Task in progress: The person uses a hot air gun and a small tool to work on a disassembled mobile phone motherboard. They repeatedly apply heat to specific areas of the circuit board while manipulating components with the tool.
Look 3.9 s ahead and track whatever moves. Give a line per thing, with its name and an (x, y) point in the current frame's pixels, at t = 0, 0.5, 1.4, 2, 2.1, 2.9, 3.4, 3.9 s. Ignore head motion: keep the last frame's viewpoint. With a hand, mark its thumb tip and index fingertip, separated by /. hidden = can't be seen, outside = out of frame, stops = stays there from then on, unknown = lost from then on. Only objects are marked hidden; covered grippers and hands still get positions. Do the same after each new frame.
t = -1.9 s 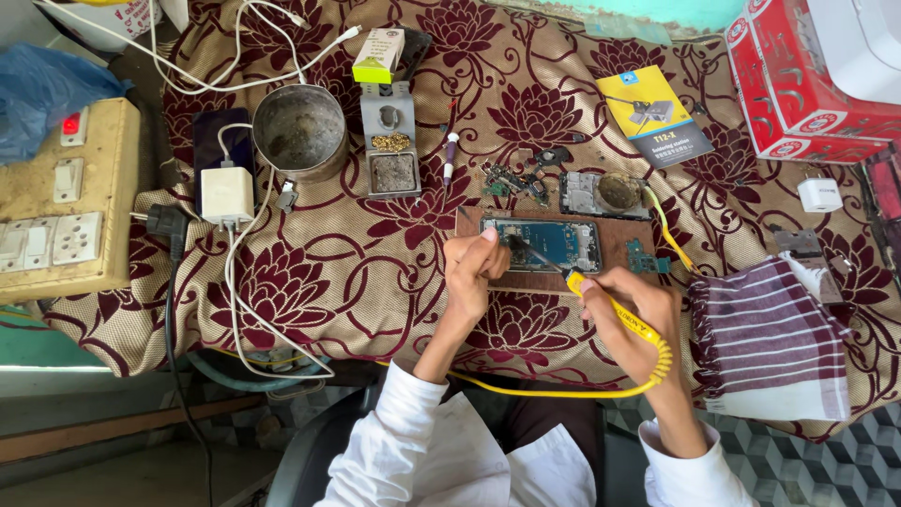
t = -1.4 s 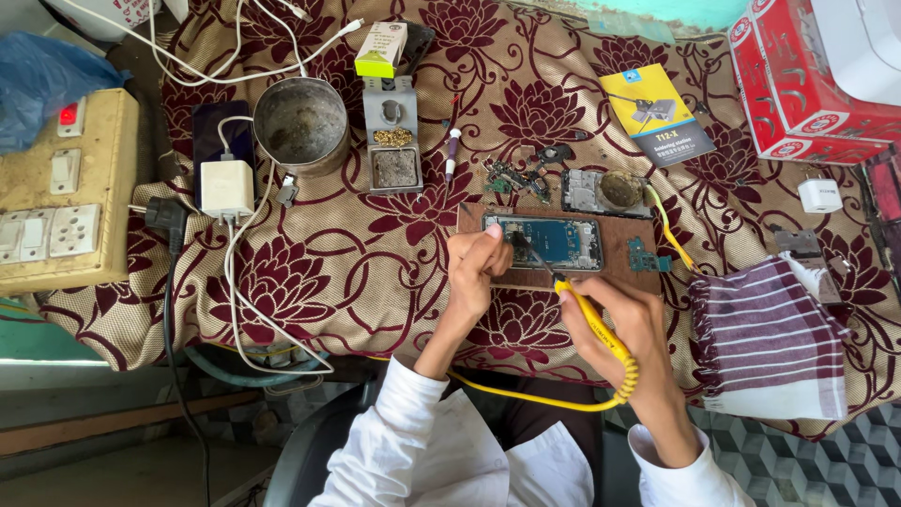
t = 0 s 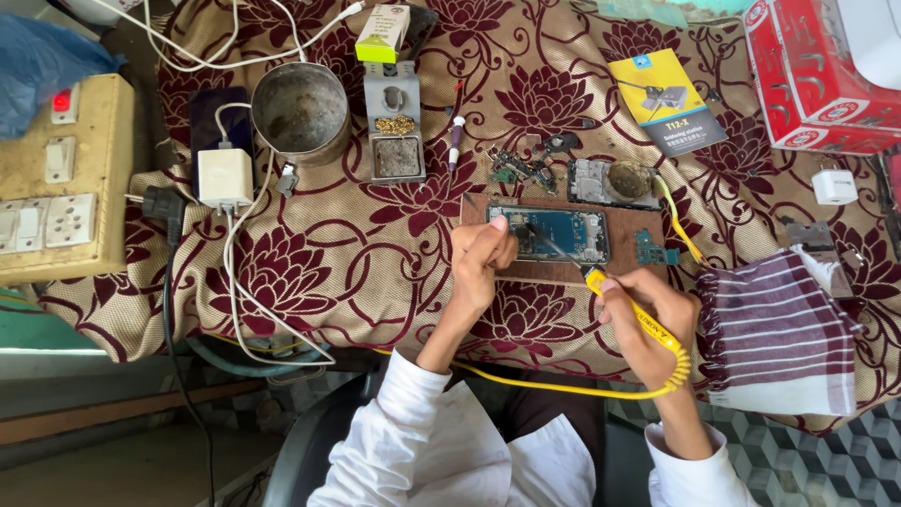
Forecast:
yellow soldering iron: (608, 290) (612, 278) (616, 265) stops
right hand: (609, 284)/(605, 292) (615, 265)/(609, 281) (608, 270)/(607, 256) (621, 250)/(621, 276) (625, 243)/(619, 270) (614, 262)/(612, 249) (623, 242)/(619, 264) (612, 257)/(609, 258)

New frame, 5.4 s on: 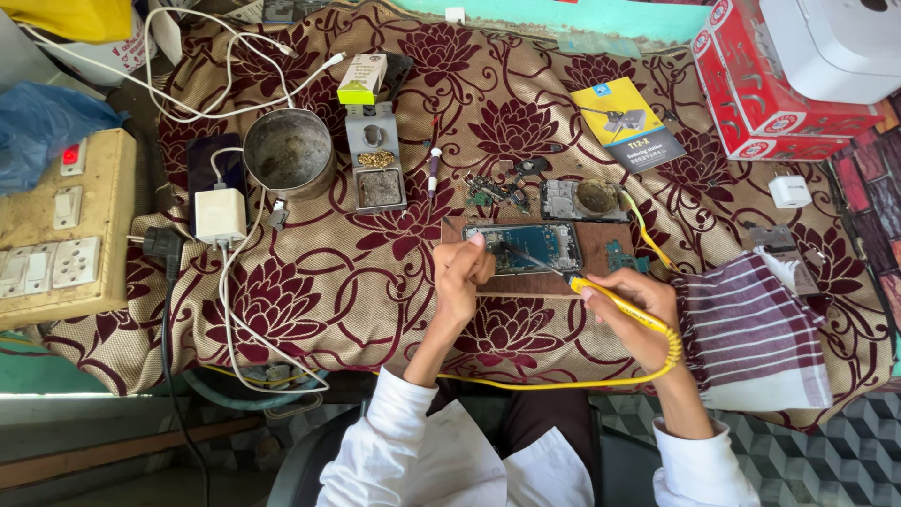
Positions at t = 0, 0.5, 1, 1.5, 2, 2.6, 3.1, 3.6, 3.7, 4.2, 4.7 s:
yellow soldering iron: (593, 290) (586, 301) (585, 301) (583, 293) (578, 281) (572, 258) (583, 251) (584, 257) (585, 257) (590, 269) (578, 256)
left hand: (474, 239)/(463, 281) (477, 240)/(460, 282) (468, 228)/(452, 272) (454, 239)/(447, 282) (456, 247)/(449, 287) (457, 245)/(449, 287) stops
right hand: (586, 297)/(585, 283) (580, 308)/(577, 296) (579, 307)/(578, 297) (578, 294)/(575, 288) (575, 278)/(574, 283) (566, 256)/(571, 267) (583, 246)/(587, 262) (581, 262)/(578, 257) (580, 260)/(579, 258) (587, 271)/(585, 273) (574, 252)/(582, 269)

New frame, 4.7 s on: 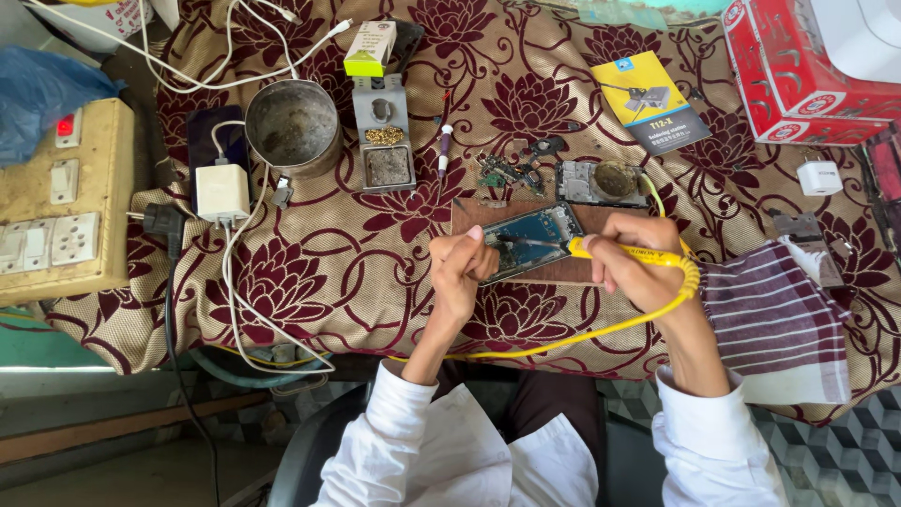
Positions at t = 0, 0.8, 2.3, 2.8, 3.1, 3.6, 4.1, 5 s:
yellow soldering iron: (594, 249) (598, 245) (598, 250) (609, 264) stops
left hand: (471, 231)/(459, 273) (472, 231)/(458, 274) (469, 231)/(457, 275) (470, 232)/(457, 275) (469, 233)/(457, 276) (469, 234)/(458, 276) (470, 234)/(458, 277) (472, 250)/(458, 290)
right hand: (590, 244)/(598, 262) (596, 239)/(602, 255) (597, 251)/(597, 255) (612, 262)/(609, 267) (606, 274)/(603, 271) (605, 266)/(605, 279) (613, 256)/(610, 275) (606, 255)/(606, 279)

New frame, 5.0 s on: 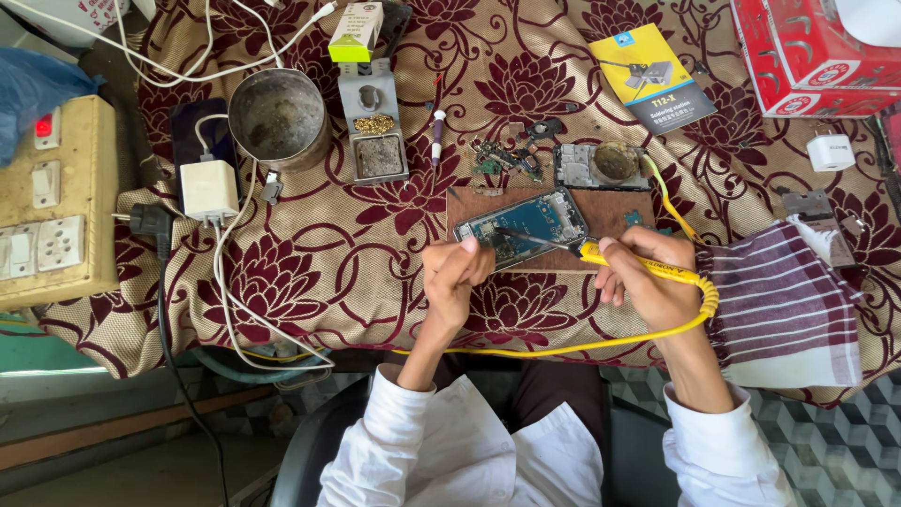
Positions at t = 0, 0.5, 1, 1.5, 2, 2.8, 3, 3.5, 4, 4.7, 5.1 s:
yellow soldering iron: (605, 256) (604, 256) (611, 251) (622, 231) (593, 209) (600, 266) (611, 269) (628, 284) (629, 267) (622, 265) (619, 265)
opened phone with blue circuit board: (522, 231) (523, 230) (519, 233) (519, 233) (519, 233) (531, 229) (538, 234) (546, 238) (544, 237) stops
left hand: (465, 241)/(453, 283) (438, 254)/(439, 293) (442, 242)/(435, 285) (459, 255)/(465, 293) (494, 266)/(491, 300) (455, 257)/(455, 294) (452, 248)/(455, 286) (476, 234)/(477, 275) (491, 239)/(486, 279) stops
right hand: (606, 243)/(606, 267) (606, 245)/(605, 267) (617, 241)/(613, 253) (627, 220)/(622, 230) (595, 210)/(587, 183) (603, 278)/(593, 244) (619, 279)/(606, 251) (629, 284)/(619, 262) (631, 268)/(619, 246) (625, 261)/(612, 245) (624, 261)/(612, 249)

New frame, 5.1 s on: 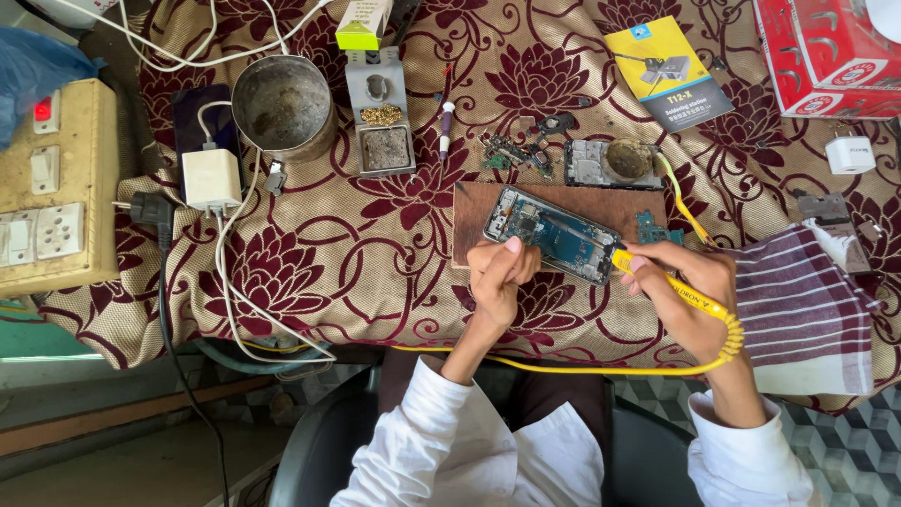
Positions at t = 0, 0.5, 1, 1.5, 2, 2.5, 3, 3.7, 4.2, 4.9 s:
yellow soldering iron: (635, 266) (632, 262) (631, 265) (636, 260) (634, 256) (640, 245) (644, 228) (635, 238) (638, 226) (641, 237)
right hand: (640, 262)/(628, 249) (626, 272)/(632, 252) (633, 279)/(635, 256) (641, 257)/(640, 266) (638, 264)/(637, 257) (647, 252)/(643, 247) (653, 223)/(658, 240) (643, 246)/(637, 240) (644, 223)/(647, 239) (647, 246)/(643, 234)

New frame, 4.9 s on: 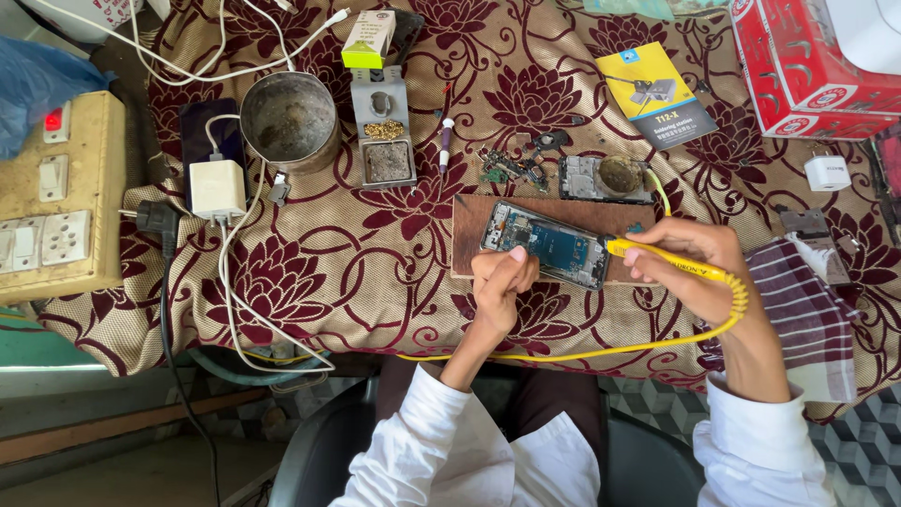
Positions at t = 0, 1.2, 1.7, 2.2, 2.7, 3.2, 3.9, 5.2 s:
yellow soldering iron: (631, 251) (613, 268) (604, 269) (617, 263) (627, 257) stops
left hand: (514, 250)/(499, 288) (515, 251)/(501, 290) (515, 249)/(500, 289) (513, 250)/(499, 289) (515, 249)/(499, 287) (515, 249)/(502, 289) (511, 249)/(497, 288) (485, 190)/(483, 237)
right hand: (637, 259)/(632, 247) (617, 274)/(616, 263) (604, 267)/(609, 273) (625, 256)/(621, 268) (634, 251)/(631, 262) (638, 249)/(631, 258) (631, 259)/(628, 264) (627, 251)/(632, 268)

